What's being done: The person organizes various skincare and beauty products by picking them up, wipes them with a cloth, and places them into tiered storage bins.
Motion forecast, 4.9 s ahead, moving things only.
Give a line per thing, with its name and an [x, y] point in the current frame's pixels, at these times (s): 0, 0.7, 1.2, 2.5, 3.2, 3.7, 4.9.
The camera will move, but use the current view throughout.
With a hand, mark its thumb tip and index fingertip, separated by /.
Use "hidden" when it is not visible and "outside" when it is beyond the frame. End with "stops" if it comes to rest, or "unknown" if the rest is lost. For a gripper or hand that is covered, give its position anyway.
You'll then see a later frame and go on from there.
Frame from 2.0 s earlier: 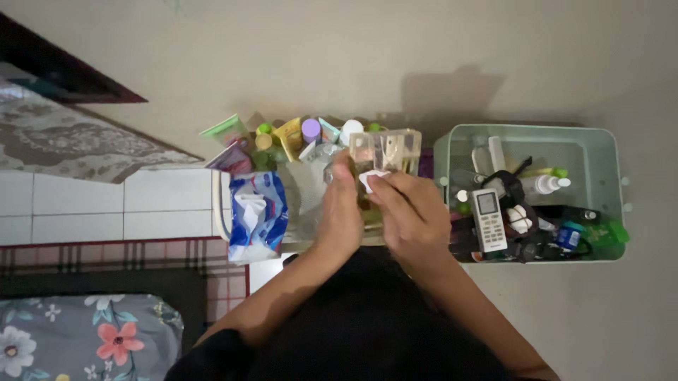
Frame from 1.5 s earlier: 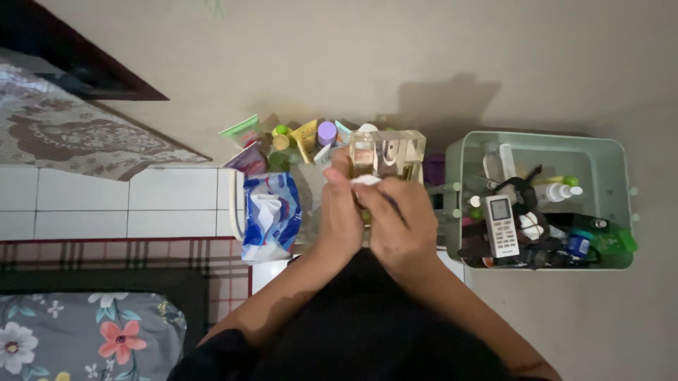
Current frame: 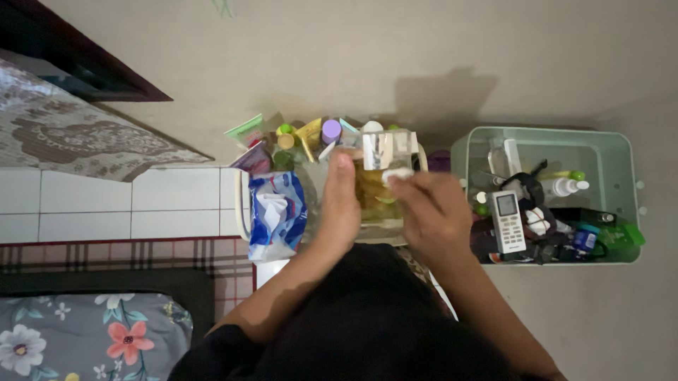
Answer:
square glass perfume bottle with yellow liquid: [381, 182] [376, 175] [377, 194] [424, 222] [419, 228] [400, 226] [397, 215]
crumpled white wipe: [396, 176] [373, 217] [385, 234] [460, 229] [448, 265] hidden [336, 257]
left hand: [340, 163]/[360, 162] [329, 158]/[363, 154] [347, 163]/[389, 172] [398, 198]/[438, 198] [432, 244]/[406, 199] [391, 234]/[387, 217] [272, 232]/[255, 223]
right hand: [403, 193]/[394, 184] [386, 232]/[370, 222] [383, 243]/[380, 244] [461, 238]/[461, 228] [420, 242]/[426, 219] [418, 226]/[415, 218] [309, 239]/[311, 231]

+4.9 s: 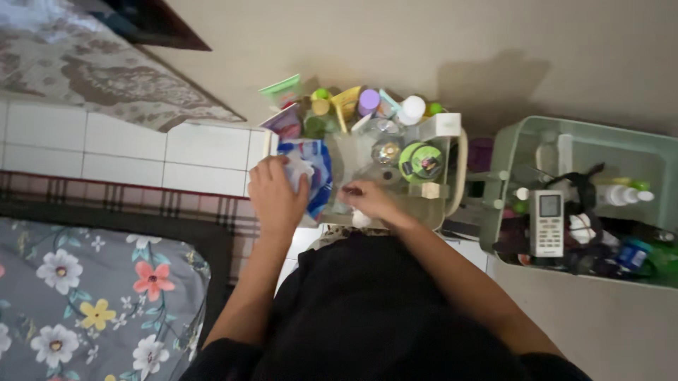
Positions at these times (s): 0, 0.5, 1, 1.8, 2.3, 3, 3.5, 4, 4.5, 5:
crumpled white wipe: [362, 219] [348, 221] [551, 251] outside outside outside outside [534, 179] [409, 181] [372, 162]
blue and white tissue pack: [306, 178] [309, 185] [501, 176] outside [670, 160] [626, 163] stops
small yellow bottle with green cap: [627, 183] [627, 183] [627, 183] [635, 185] [642, 181] outside outside [504, 175] [405, 138] [366, 143]
left hand: [305, 177]/[290, 165] [303, 182]/[293, 180] [625, 169]/[598, 164] [633, 182]/[655, 173] [640, 191]/[647, 178] outside outside [529, 122]/[530, 114] [419, 126]/[411, 108] [371, 144]/[363, 127]
right hand: [339, 196]/[341, 190] [329, 198]/[326, 199] [548, 200]/[524, 183] outside outside outside outside [529, 176]/[530, 176] [407, 160]/[402, 158] [363, 154]/[374, 129]

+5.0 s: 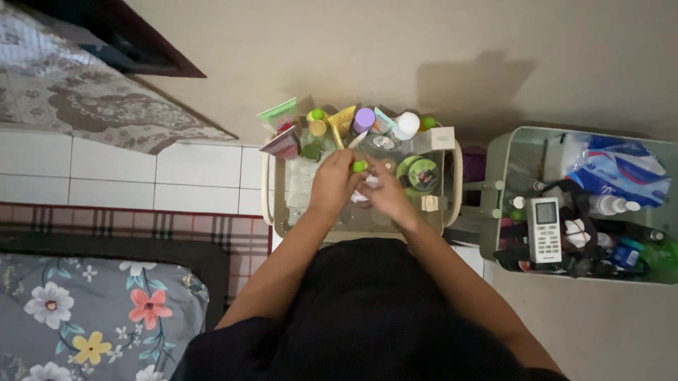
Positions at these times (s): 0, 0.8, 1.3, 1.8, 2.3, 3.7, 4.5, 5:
crumpled white wipe: [366, 188] [383, 190] [471, 220] [574, 255] [640, 227] [677, 252] outside outside
small yellow bottle with green cap: [359, 173] [360, 160] [361, 153] stops
clear glass perfume bottle: hidden [525, 181] [525, 181] [539, 169] [608, 177] [651, 264] [670, 319] [624, 245]
left hand: [365, 174]/[355, 159] [352, 158]/[357, 148] [487, 182]/[496, 173] [516, 183]/[537, 165] [597, 191]/[598, 159] [668, 255]/[655, 209] [670, 316]/outside [653, 224]/[631, 164]
right hand: [356, 183]/[365, 155] [381, 184]/[380, 173] [472, 220]/[464, 212] [577, 257]/[563, 244] [655, 242]/[653, 222] outside outside outside

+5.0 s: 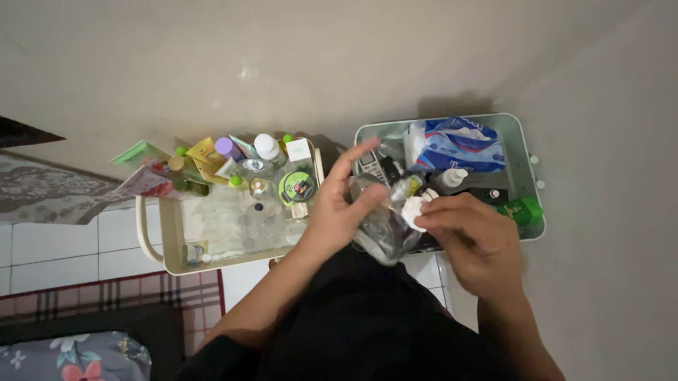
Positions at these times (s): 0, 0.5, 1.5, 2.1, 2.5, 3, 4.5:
crumpled white wipe: [414, 212] [393, 181] [387, 179] [342, 234] [254, 246] [231, 250] [330, 219]
clear glass perfume bottle: [386, 220] [373, 186] [371, 191] [311, 207] [225, 229] [232, 226] [222, 205]
left hand: [386, 196]/[375, 146] [340, 162]/[349, 163] [346, 167]/[372, 177] [274, 199]/[279, 192] [210, 244]/[184, 224] [211, 239]/[198, 219] [269, 202]/[269, 193]
right hand: [426, 222]/[421, 217] [401, 201]/[388, 190] [400, 197]/[390, 189] [328, 219]/[324, 211] [261, 242]/[250, 224] [228, 252]/[222, 231] [343, 220]/[333, 213]

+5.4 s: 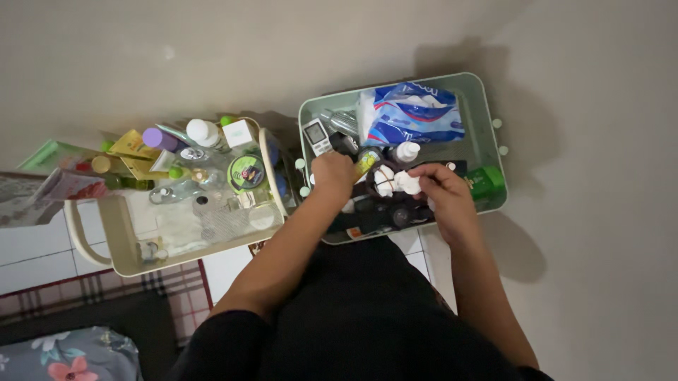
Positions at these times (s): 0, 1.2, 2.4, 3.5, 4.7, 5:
crumpled white wipe: [408, 183] [417, 177] hidden hidden [144, 240] [141, 216]
clear bottle with yellow label and green cap: [366, 163] [368, 165] [359, 196] [205, 228] [6, 251] [54, 235]
left hand: [343, 171]/[343, 173] [343, 166]/[344, 166] [348, 163]/[364, 156] [159, 178]/[185, 187] outside [57, 232]/[40, 225]
right hand: [422, 181]/[414, 173] [432, 172]/[424, 166] [372, 190]/[365, 180] [211, 243]/[196, 244] [142, 233]/[141, 224] [149, 209]/[145, 201]

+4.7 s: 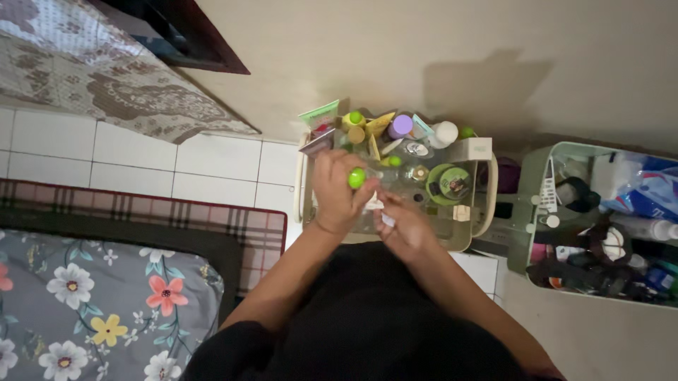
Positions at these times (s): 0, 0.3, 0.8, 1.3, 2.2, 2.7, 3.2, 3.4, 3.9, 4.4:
crumpled white wipe: [377, 206] [396, 187] [387, 194] [394, 202] outside outside outside outside [595, 206] [484, 208]
clear bottle with yellow label and green cap: [357, 184] [334, 176] [342, 168] [346, 165] [354, 168] stops
white spray bottle: [650, 229] [650, 229] [650, 229] [650, 229] [662, 239] [658, 239] [628, 248] [589, 238] [511, 216] [435, 195]
left hand: [372, 176]/[355, 160] [349, 176]/[336, 163] [354, 169]/[342, 158] [361, 168]/[344, 153] [635, 252]/[646, 246] outside outside [676, 238]/[675, 235] [562, 214]/[559, 182] [471, 210]/[459, 168]
right hand: [382, 200]/[377, 191] [412, 185]/[404, 175] [404, 191]/[395, 184] [411, 197]/[401, 190] outside outside outside outside [584, 230]/[584, 216] [481, 205]/[478, 194]

